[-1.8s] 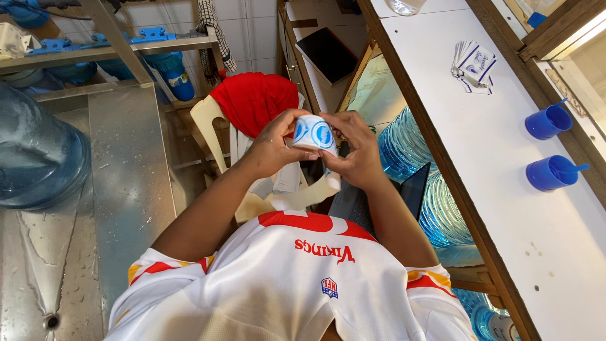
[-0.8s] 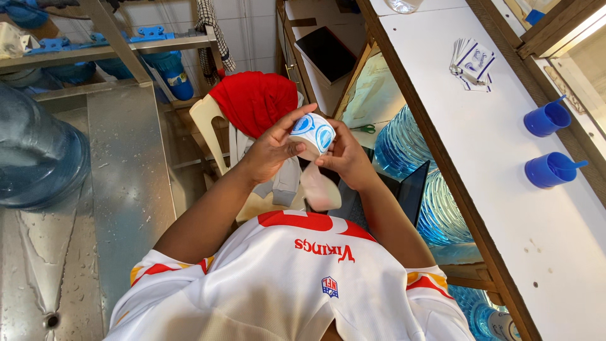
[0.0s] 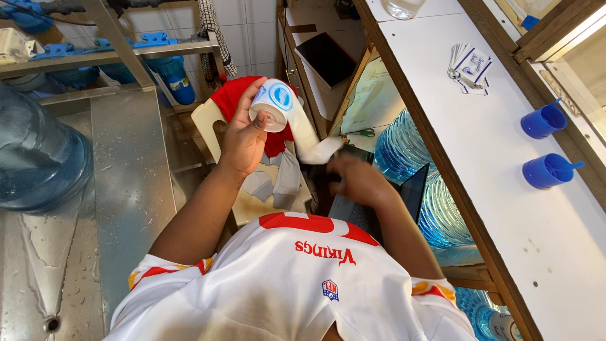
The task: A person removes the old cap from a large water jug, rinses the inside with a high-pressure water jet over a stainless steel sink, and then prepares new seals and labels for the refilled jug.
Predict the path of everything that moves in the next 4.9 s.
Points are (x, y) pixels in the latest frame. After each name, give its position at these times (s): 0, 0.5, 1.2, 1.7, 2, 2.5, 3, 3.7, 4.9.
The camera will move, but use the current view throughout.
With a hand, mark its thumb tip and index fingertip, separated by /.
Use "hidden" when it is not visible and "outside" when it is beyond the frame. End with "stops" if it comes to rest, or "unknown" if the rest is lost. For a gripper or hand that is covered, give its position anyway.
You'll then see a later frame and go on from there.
roll of blue and white stickers: (272, 104) (304, 125) (307, 150) (308, 157) (313, 164) (315, 164) (318, 163) (311, 157) (305, 133)
white backing paper strip: (312, 144) (301, 169) (309, 193) (336, 189) (342, 184) (322, 184) (329, 188) (337, 183) (343, 172)
left hand: (267, 114)/(265, 81) (306, 142)/(297, 97) (311, 176)/(313, 133) (310, 177)/(319, 145) (317, 183)/(323, 150) (327, 191)/(326, 153) (327, 194)/(330, 153) (313, 169)/(328, 158) (309, 150)/(314, 137)
right hand: (334, 180)/(336, 169) (303, 146)/(316, 117) (312, 170)/(317, 139) (328, 165)/(333, 143) (327, 165)/(332, 171) (324, 171)/(329, 172) (327, 157)/(330, 158) (326, 160)/(331, 162) (341, 145)/(346, 147)

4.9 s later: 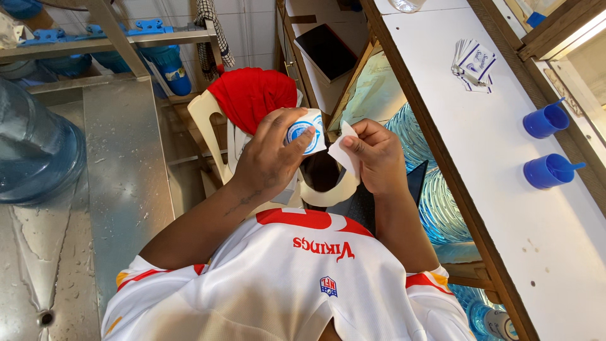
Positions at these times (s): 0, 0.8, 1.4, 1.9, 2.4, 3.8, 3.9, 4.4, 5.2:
roll of blue and white stickers: (306, 132) (284, 138) hidden hidden (501, 99) hidden hidden hidden hidden
white backing paper strip: (343, 170) (293, 192) (293, 192) hidden hidden (261, 185) (258, 169) (324, 256) (291, 281)
left hand: (309, 148)/(315, 135) (291, 148)/(278, 137) unknown
right hand: (342, 143)/(346, 145) (306, 207)/(311, 201) (352, 206)/(351, 197) (400, 231)/(392, 213) (356, 180)/(347, 171) (256, 171)/(254, 162) (263, 184)/(263, 171) (326, 248)/(320, 246) (285, 265)/(284, 270)

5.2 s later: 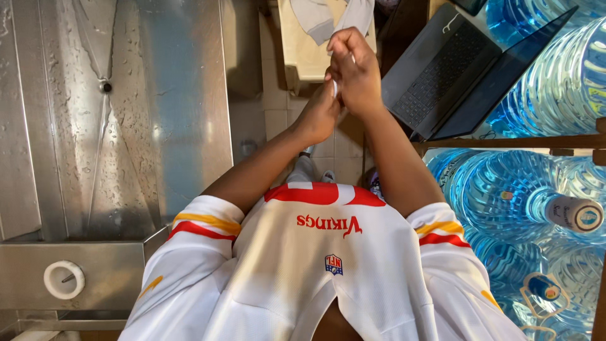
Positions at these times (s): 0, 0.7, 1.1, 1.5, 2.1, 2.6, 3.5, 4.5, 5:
white backing paper strip: (335, 87) (322, 110) (316, 120) (334, 151) hidden hidden (352, 164) stops
left hand: (338, 99)/(351, 92) (308, 72)/(342, 77) (322, 99)/(344, 112) (330, 118)/(340, 133) (355, 131)/(358, 153) (375, 116)/(374, 134) (373, 127)/(372, 144) (325, 160)/(330, 166) (322, 161)/(327, 164)
right hand: (336, 43)/(332, 55) (339, 47)/(322, 54) (326, 89)/(317, 97) (333, 130)/(329, 120) (368, 151)/(371, 156) (396, 174)/(396, 176) (386, 158)/(389, 160) (340, 190)/(337, 185) (341, 172)/(341, 168)

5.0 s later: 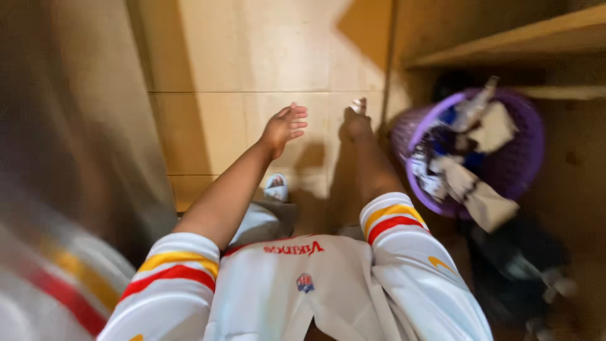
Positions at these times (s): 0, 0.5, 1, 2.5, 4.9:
left hand: (298, 95)/(310, 104) (325, 99)/(335, 114) unknown
right hand: (340, 121)/(341, 113) (349, 141)/(345, 147) unknown

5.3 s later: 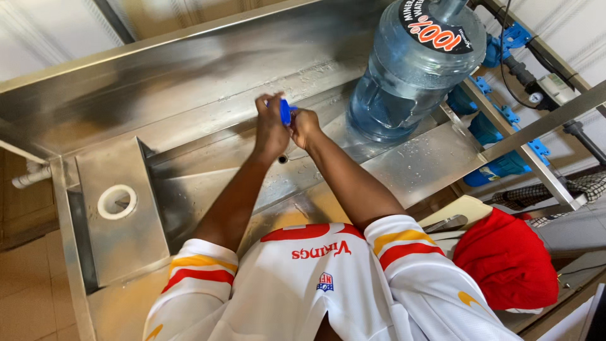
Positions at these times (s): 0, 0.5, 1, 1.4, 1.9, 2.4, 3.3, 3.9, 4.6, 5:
blue plastic jug cap: (285, 112) (290, 132) (292, 126) (309, 108) (292, 131) (297, 120) (430, 135) (513, 159) outside outside
black and white checkered cloth: (559, 192) (559, 192) (559, 192) (559, 192) (559, 192) (559, 192) outside outside outside (595, 185)
left hand: (292, 126)/(285, 84) (290, 109)/(297, 121) (308, 128)/(294, 106) (312, 107)/(296, 93) (292, 139)/(291, 122) (306, 129)/(290, 104) (453, 138)/(423, 126) outside outside outside
right hand: (289, 103)/(283, 109) (283, 114)/(279, 118) (305, 118)/(298, 115) (301, 117)/(297, 111) (321, 133)/(314, 129) (337, 151)/(341, 129) outside outside outside outside

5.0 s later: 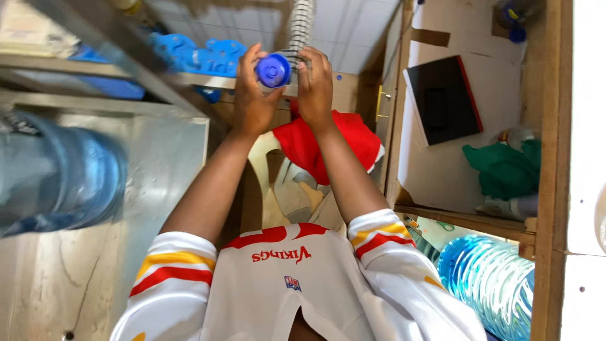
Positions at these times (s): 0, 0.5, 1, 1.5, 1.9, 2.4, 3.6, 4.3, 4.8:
blue plastic jug cap: (274, 70) (144, 188) outside outside outside outside (12, 302) outside outside
left hand: (293, 82)/(261, 36) (171, 193)/(103, 172) outside outside outside (145, 338)/outside outside outside outside
right hand: (293, 59)/(290, 53) (123, 185)/(113, 159) outside outside outside outside unknown

